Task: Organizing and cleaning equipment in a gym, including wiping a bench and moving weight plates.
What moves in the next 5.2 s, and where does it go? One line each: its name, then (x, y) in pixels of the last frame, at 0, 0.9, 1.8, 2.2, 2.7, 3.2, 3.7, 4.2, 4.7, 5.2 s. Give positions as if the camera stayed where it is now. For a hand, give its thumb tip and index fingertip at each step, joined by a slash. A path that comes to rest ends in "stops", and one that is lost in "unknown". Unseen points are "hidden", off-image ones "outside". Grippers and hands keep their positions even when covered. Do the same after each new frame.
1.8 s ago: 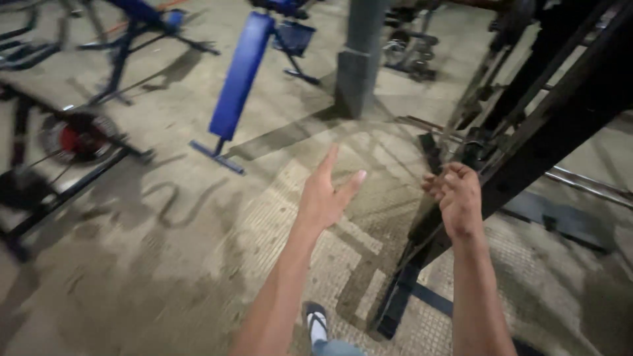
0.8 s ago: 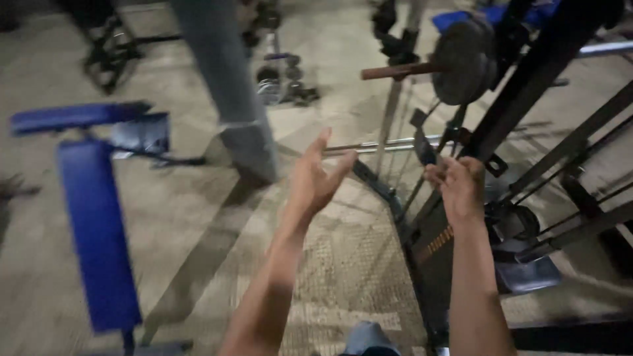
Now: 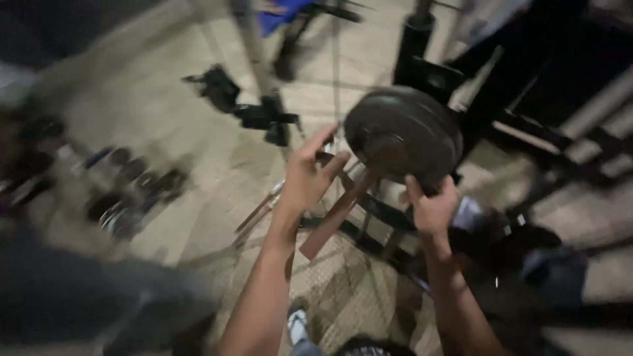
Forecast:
black round weight plate: (399, 141) (398, 132) (407, 136) (399, 152) (393, 168) (378, 188) (524, 274) outside outside outside
left hand: (345, 152)/(332, 125) (360, 101)/(358, 75) (384, 117)/(376, 105) (373, 129)/(363, 116) (368, 151)/(354, 142) (360, 173)/(348, 156) (538, 246)/(507, 228) outside outside outside
right hand: (411, 179)/(422, 174) (401, 162)/(401, 174) (419, 154)/(423, 143) (411, 167)/(411, 154) (413, 186)/(428, 177) (401, 206)/(421, 188) (553, 305)/(567, 299) outside outside outside

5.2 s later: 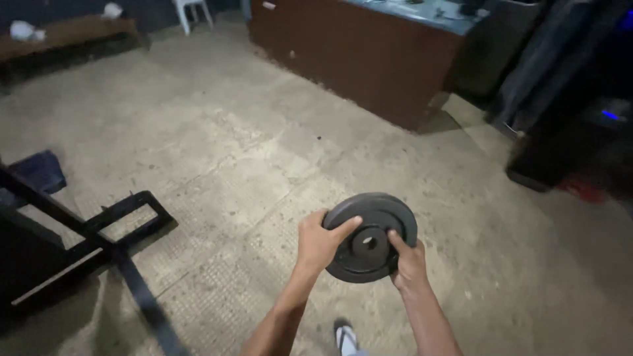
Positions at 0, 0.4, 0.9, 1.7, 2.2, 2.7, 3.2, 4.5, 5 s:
black round weight plate: (368, 238) (329, 164) (275, 116) (168, 69) (93, 61) (1, 61) outside outside outside
left hand: (358, 226)/(339, 230) (318, 144)/(306, 151) (261, 92)/(255, 100) (155, 45)/(152, 52) (73, 37)/(70, 46) outside outside outside outside
right hand: (392, 231)/(388, 227) (344, 157)/(341, 155) (285, 107)/(283, 110) (172, 57)/(167, 58) (97, 54)/(91, 57) (1, 61)/outside outside outside outside

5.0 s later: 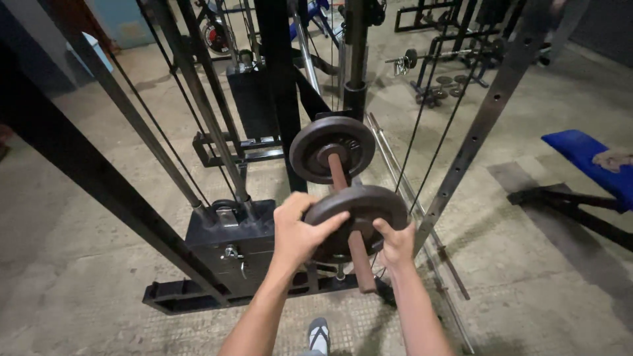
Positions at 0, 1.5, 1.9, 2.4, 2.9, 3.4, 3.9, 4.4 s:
black round weight plate: (356, 223) (345, 163) (360, 192) (360, 192) hidden hidden hidden hidden
left hand: (345, 216)/(322, 214) (332, 174)/(312, 145) (329, 220)/(306, 193) (228, 240)/(199, 221) (11, 317)/outside outside outside outside
right hand: (374, 222)/(381, 202) (367, 171)/(377, 160) (367, 230)/(374, 222) (294, 231)/(301, 218) (135, 238)/(142, 224) (104, 188)/(113, 184) (53, 136)/(61, 135) (49, 90)/(57, 92)

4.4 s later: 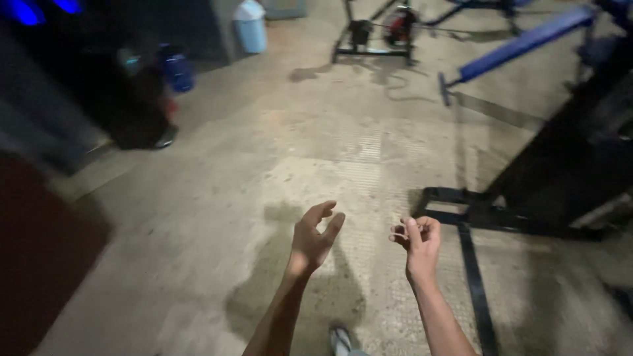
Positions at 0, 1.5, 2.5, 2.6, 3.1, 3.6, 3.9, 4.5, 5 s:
left hand: (343, 216)/(332, 202) (448, 52)/(451, 52) (599, 24)/(604, 28) (626, 25)/(631, 29) outside outside outside outside outside
right hand: (410, 222)/(416, 222) (492, 79)/(495, 85) outside/(632, 64) outside outside outside outside outside outside

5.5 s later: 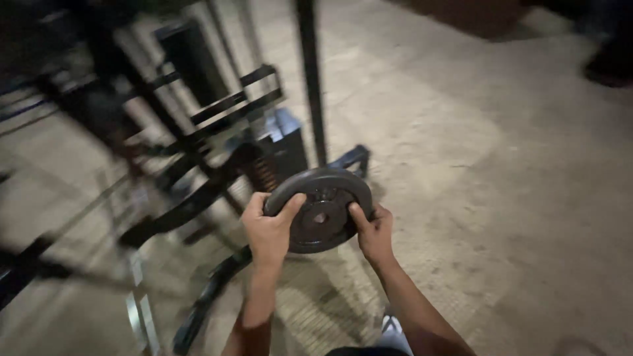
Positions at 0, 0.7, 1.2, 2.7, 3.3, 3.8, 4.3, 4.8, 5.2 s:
black round weight plate: (318, 211) (448, 146) (450, 76) outside outside outside outside outside outside
left hand: (300, 196)/(279, 208) (439, 126)/(419, 130) (448, 51)/(428, 63) outside outside outside outside outside outside
right hand: (351, 205)/(352, 220) (472, 146)/(465, 148) (472, 84)/(469, 92) outside outside outside outside outside outside

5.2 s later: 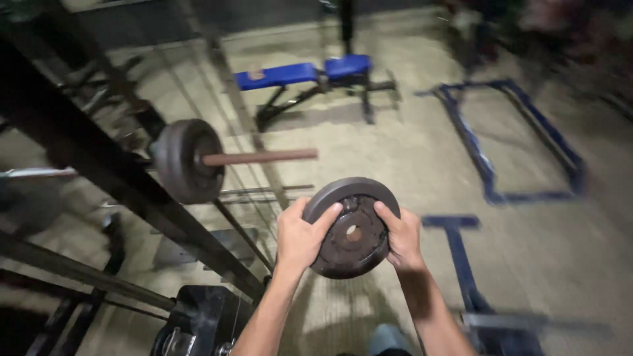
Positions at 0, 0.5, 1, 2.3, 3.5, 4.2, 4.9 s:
black round weight plate: (351, 228) (326, 169) (286, 175) (233, 176) (239, 123) hidden hidden
left hand: (337, 207)/(322, 204) (331, 138)/(316, 146) (303, 157)/(290, 168) (243, 154)/(207, 148) (266, 219)/(229, 236) outside outside
right hand: (379, 204)/(371, 203) (342, 127)/(333, 129) (300, 141)/(289, 139) (250, 140)/(225, 133) (283, 200)/(277, 196) (251, 325)/(233, 316) outside

